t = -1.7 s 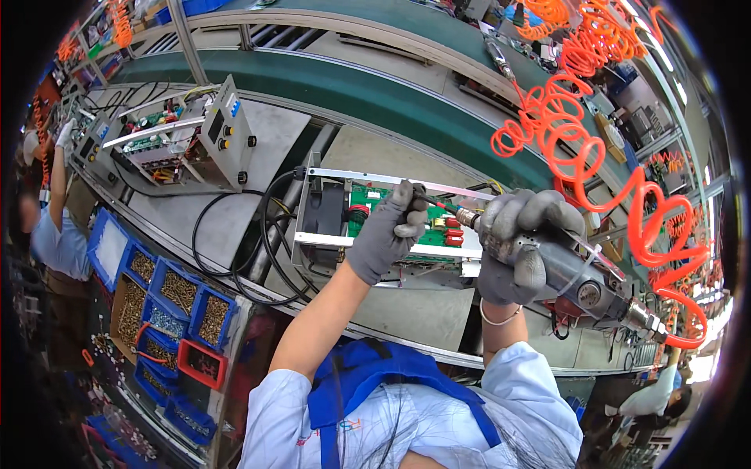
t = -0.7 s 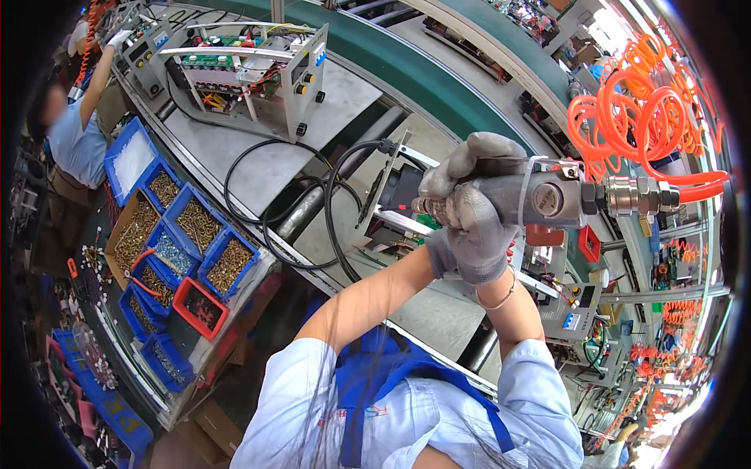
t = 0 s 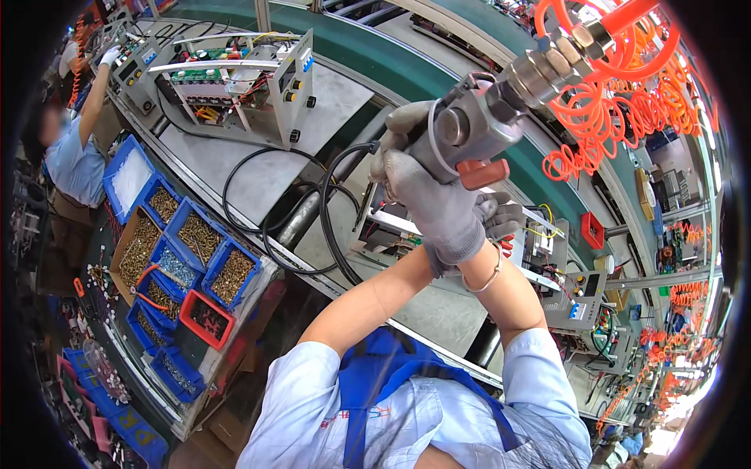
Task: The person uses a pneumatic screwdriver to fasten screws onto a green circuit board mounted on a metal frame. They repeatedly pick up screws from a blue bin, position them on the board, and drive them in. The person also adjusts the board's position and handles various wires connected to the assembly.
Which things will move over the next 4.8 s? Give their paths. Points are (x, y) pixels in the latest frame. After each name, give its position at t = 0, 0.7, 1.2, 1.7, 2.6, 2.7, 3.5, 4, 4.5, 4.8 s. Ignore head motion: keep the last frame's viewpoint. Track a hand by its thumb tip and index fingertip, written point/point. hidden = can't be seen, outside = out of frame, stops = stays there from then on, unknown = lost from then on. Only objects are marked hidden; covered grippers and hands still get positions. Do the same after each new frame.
grey pneumatic screwdriver: (460, 131) (634, 349) (599, 377) (598, 377) (607, 377) (614, 371) (627, 325) (631, 317) (635, 293) (635, 283)
orange coiled air hose: (610, 59) (680, 299) (651, 334) (650, 336) (657, 339) (666, 336) (669, 306) (672, 297) (659, 268) (642, 245)
left hand: (491, 202)/(506, 196) (508, 217)/(513, 230) (497, 283)/(495, 287) (508, 288)/(506, 299) (503, 274)/(513, 258) (502, 274)/(513, 258) (532, 283)/(550, 275) (534, 285)/(551, 276) stops
right hand: (382, 151)/(387, 127) (626, 335)/(640, 294) (588, 378)/(610, 351) (587, 377)/(610, 348) (608, 372)/(626, 356) (612, 354)/(630, 343) (616, 303)/(633, 294) (619, 296)/(635, 283) (623, 279)/(633, 271) (619, 269)/(627, 261)

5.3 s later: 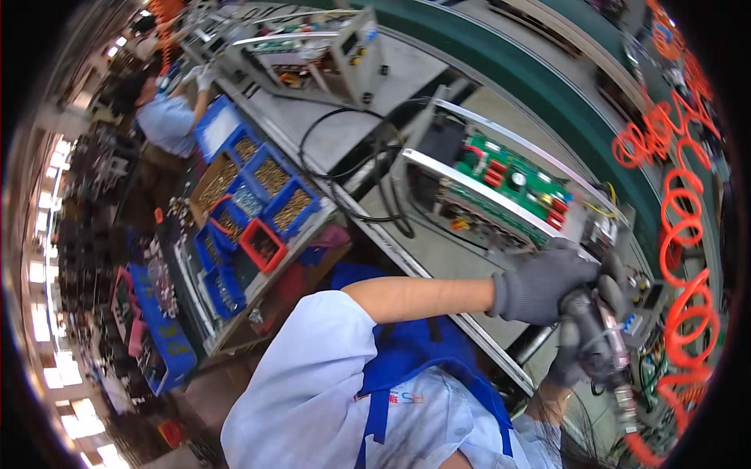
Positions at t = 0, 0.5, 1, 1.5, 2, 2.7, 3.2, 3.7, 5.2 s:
grey pneumatic screwdriver: (598, 340) (421, 272) (401, 293) (499, 353) (511, 355) (512, 351) (511, 342) (504, 345) (504, 344)
orange coiled air hose: (683, 246) (592, 247) (579, 308) (591, 346) (600, 339) (598, 326) (588, 320) (584, 330) (588, 338)
left hand: (574, 315)/(589, 287) (293, 192)/(292, 178) (253, 202)/(254, 196) (229, 185)/(230, 180) (357, 128)/(379, 127) (555, 226)/(563, 227) (553, 228)/(561, 229) (549, 222)/(559, 228) (548, 163)/(563, 165)
right hand: (564, 327)/(607, 279) (434, 281)/(416, 265) (381, 325)/(406, 271) (487, 362)/(509, 331) (509, 363)/(516, 329) (497, 371)/(511, 331) (490, 359)/(523, 321) (482, 362)/(515, 328) (487, 359)/(510, 324)

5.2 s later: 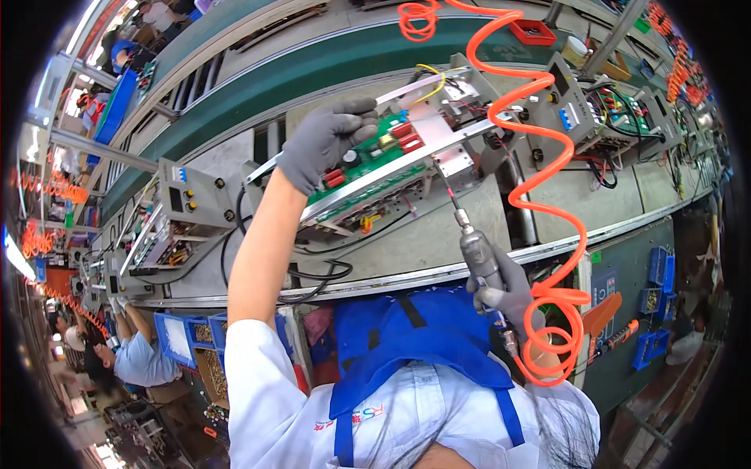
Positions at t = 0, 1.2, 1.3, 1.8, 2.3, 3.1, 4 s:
grey pneumatic screwdriver: (483, 267) (364, 320) (362, 321) (355, 325) (367, 325) (553, 119) (526, 106)
orange coiled air hose: (540, 182) (473, 229) (475, 230) (464, 241) (465, 228) (522, 38) (492, 31)
black power cable: (293, 276) (293, 276) (293, 276) (293, 276) (293, 276) (286, 257) (295, 54)
left hand: (354, 121)/(370, 106) (303, 204)/(315, 195) (305, 205)/(316, 195) (297, 211)/(312, 201) (281, 193)/(284, 175) (285, 292)/(276, 289) (442, 11)/outside
right hand: (481, 295)/(473, 248) (363, 345)/(359, 298) (357, 344)/(358, 298) (345, 347)/(351, 302) (360, 350)/(369, 296) (542, 164)/(537, 137) (559, 120)/(551, 102)

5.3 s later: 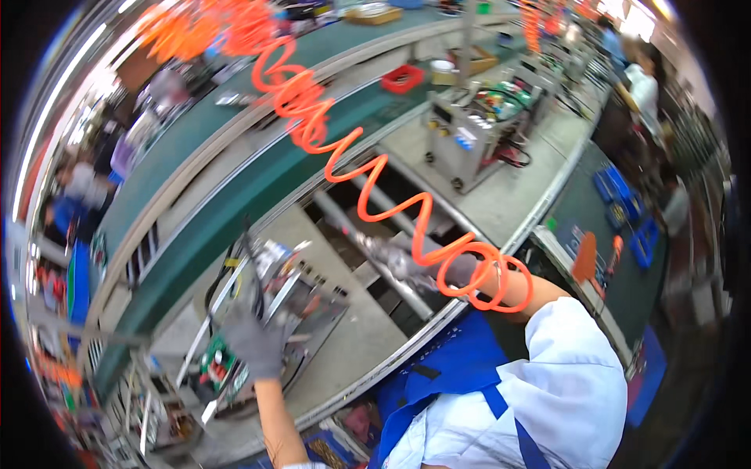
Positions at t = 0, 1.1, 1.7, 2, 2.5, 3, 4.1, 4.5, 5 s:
grey pneumatic screwdriver: (401, 263) (576, 215) (540, 237) (535, 233) (526, 239) (527, 258) (515, 270) (483, 311) (423, 409)
orange coiled air hose: (375, 188) (414, 199) (459, 161) (465, 138) (455, 132) (438, 178) (414, 117) (408, 147) (346, 268)
metal chassis with green circuit board, no rails: (481, 127) (475, 129) (417, 174) (413, 182) (408, 179) (413, 179) (421, 173) stops
black power cable: (241, 276) hidden (273, 397) stops
left hand: (278, 316)/(240, 293) (445, 198)/(432, 191) (379, 262)/(374, 268) (388, 255)/(361, 256) (393, 245)/(385, 239) (395, 246)/(380, 245) (426, 271)/(426, 279) (335, 452)/(327, 455) (312, 465)/(311, 463)
right hand: (409, 289)/(391, 264) (584, 217)/(567, 212) (546, 234)/(524, 240) (543, 229)/(520, 237) (533, 237)/(513, 243) (533, 256)/(508, 256) (523, 264)/(511, 271) (480, 307)/(477, 314) (412, 411)/(411, 406)

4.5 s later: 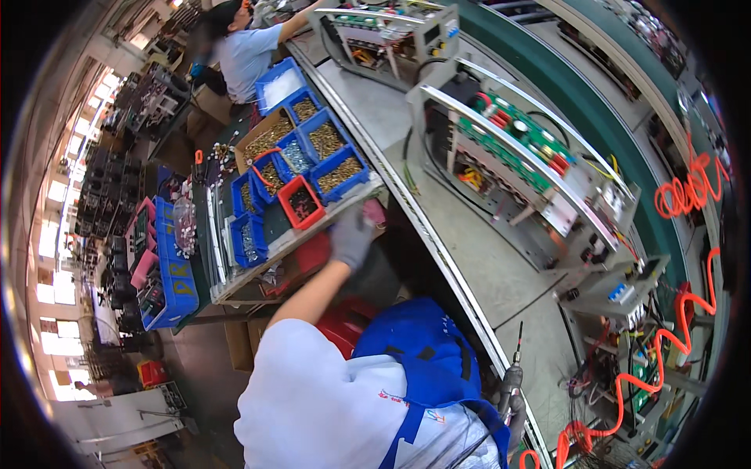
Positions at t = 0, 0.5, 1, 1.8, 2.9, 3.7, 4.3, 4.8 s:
grey pneumatic screwdriver: (509, 395) (445, 340) (454, 353) (503, 416) (497, 385) (504, 372) (502, 354) (500, 342)
orange coiled air hose: (663, 346) (639, 307) (599, 361) (591, 311) (588, 283) (602, 284) (603, 266) (588, 257)
left hand: (369, 220)/(364, 210) (340, 188)/(341, 186) (410, 201)/(415, 200) (573, 349)/(560, 355) (572, 326)/(570, 324) (572, 316)/(573, 312) stops
right hand: (517, 394)/(505, 387) (455, 334)/(443, 323) (449, 361)/(466, 331) (507, 439)/(531, 413) (511, 400)/(533, 386) (525, 391)/(532, 374) (521, 374)/(531, 360) (510, 359)/(531, 356)

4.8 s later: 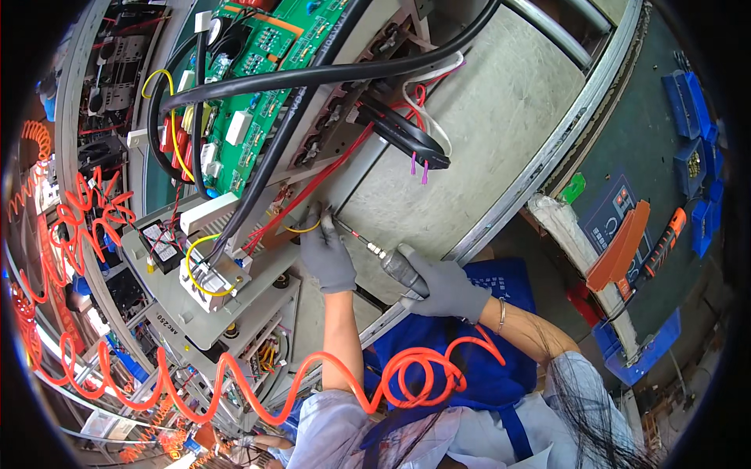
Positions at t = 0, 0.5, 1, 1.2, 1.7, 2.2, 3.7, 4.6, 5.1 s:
grey pneumatic screwdriver: (407, 276) (399, 276) (395, 275) (395, 274) (394, 272) (499, 316) (383, 219) stops
orange coiled air hose: (229, 375) (222, 370) (224, 372) (224, 376) (223, 373) (219, 309) hidden (88, 201) (88, 201)
black power cable: (305, 77) (305, 77) (305, 77) (305, 77) (305, 77) (305, 77) (254, 100) hidden hidden
left hand: (326, 215)/(318, 204) (322, 215)/(315, 204) (319, 216)/(312, 202) (320, 214)/(313, 201) (321, 212)/(315, 202) (333, 211)/(328, 204) (594, 403)/(665, 375) (199, 122)/(173, 111) (97, 129)/(105, 138)
right hand: (406, 304)/(406, 245) (398, 303)/(400, 248) (397, 302)/(399, 248) (397, 301)/(398, 248) (397, 296)/(397, 244) (497, 346)/(479, 291) (230, 167)/(138, 117) unknown

